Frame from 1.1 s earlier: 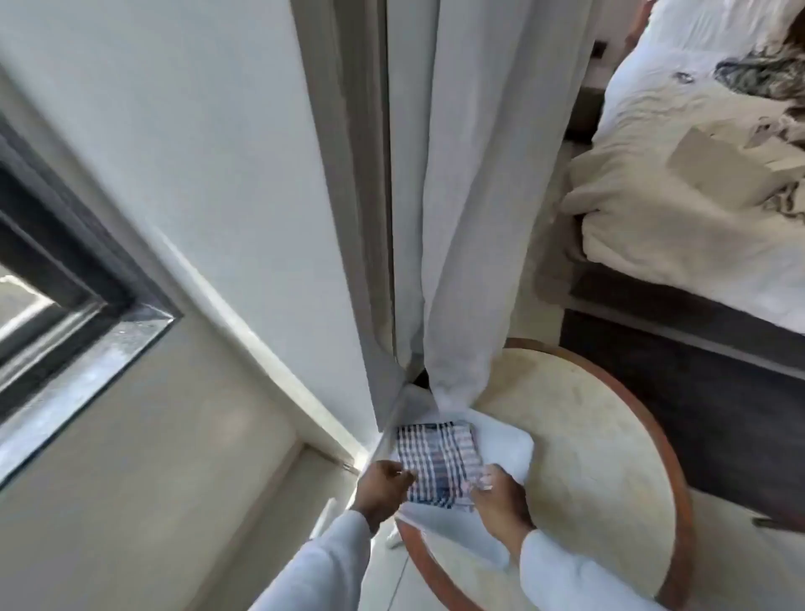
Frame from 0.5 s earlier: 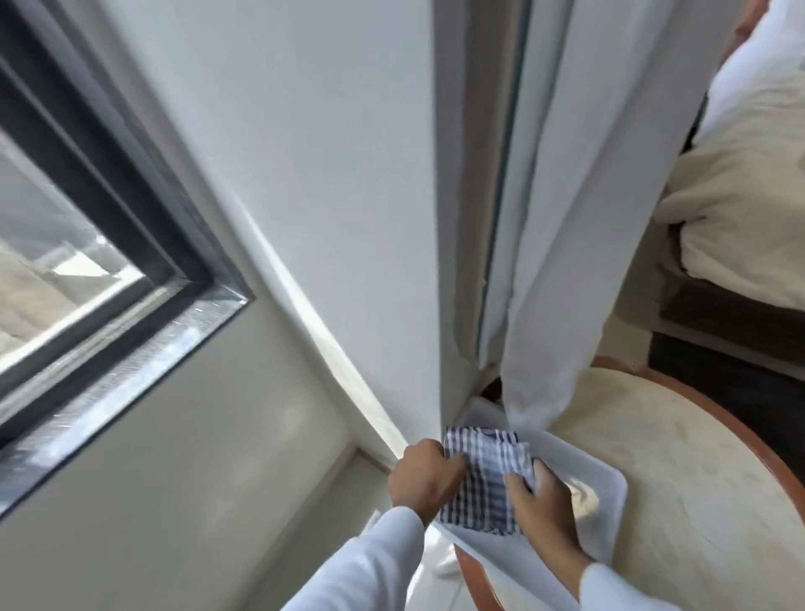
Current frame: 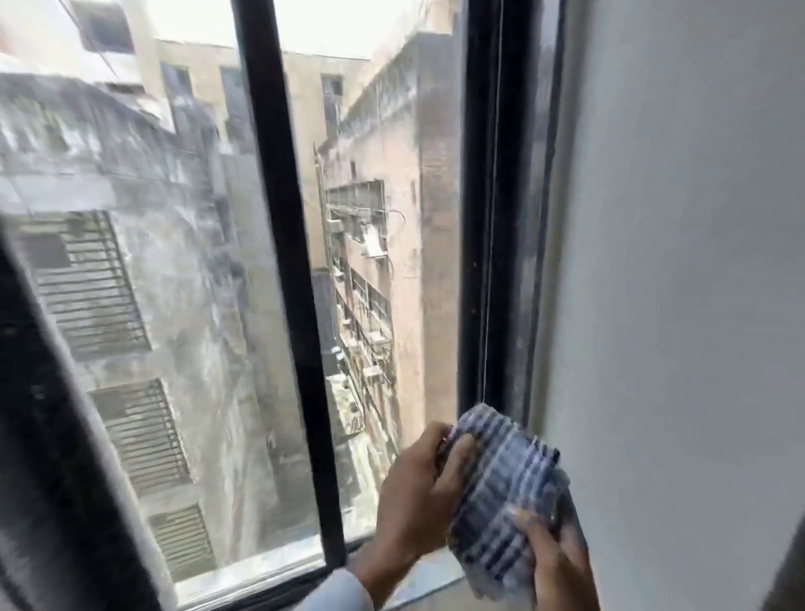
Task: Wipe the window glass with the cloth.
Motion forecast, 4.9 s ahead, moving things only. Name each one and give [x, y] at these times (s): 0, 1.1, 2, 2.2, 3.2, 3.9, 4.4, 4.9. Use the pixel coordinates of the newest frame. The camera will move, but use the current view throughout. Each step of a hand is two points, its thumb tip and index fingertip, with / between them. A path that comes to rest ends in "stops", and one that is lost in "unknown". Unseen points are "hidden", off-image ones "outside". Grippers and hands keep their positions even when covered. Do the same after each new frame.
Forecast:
checkered cloth: [506, 498] [210, 211] [123, 307] [169, 184] [403, 262] [422, 244] [392, 275] [383, 238]
left hand: [472, 440]/[462, 460] [8, 220]/outside [6, 208]/outside [2, 205]/outside [297, 308]/[288, 195] [295, 306]/[287, 195] [290, 307]/[283, 194] [306, 259]/[296, 187]
right hand: [497, 490]/[513, 446] [196, 256]/[195, 203] [147, 335]/[85, 307] [191, 231]/[159, 168] [370, 270]/[395, 248] [389, 260]/[406, 232] [341, 272]/[365, 279] [362, 223]/[362, 215]

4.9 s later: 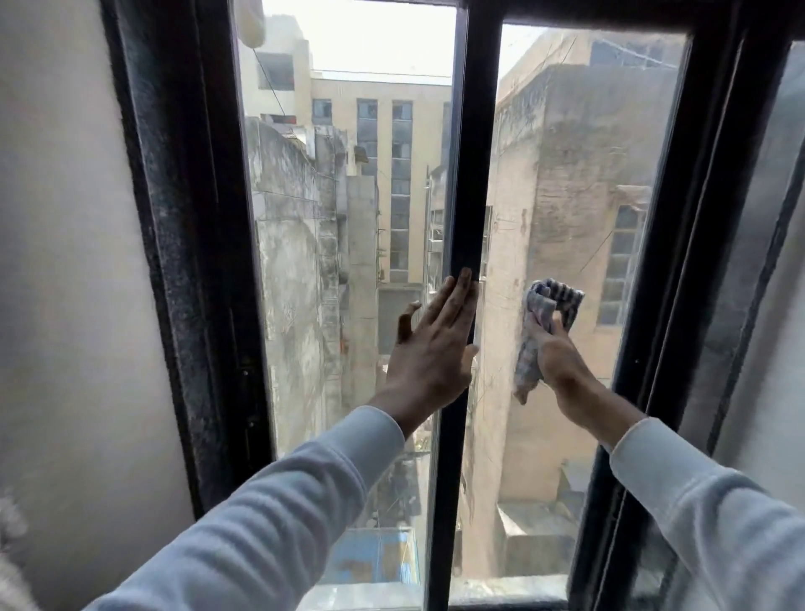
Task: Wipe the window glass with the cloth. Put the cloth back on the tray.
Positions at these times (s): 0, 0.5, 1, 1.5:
checkered cloth: [546, 330] [553, 358] outside outside
left hand: [474, 346]/[475, 280] [500, 307]/[518, 338] outside outside
right hand: [528, 314]/[524, 301] [586, 328]/[554, 326] outside outside

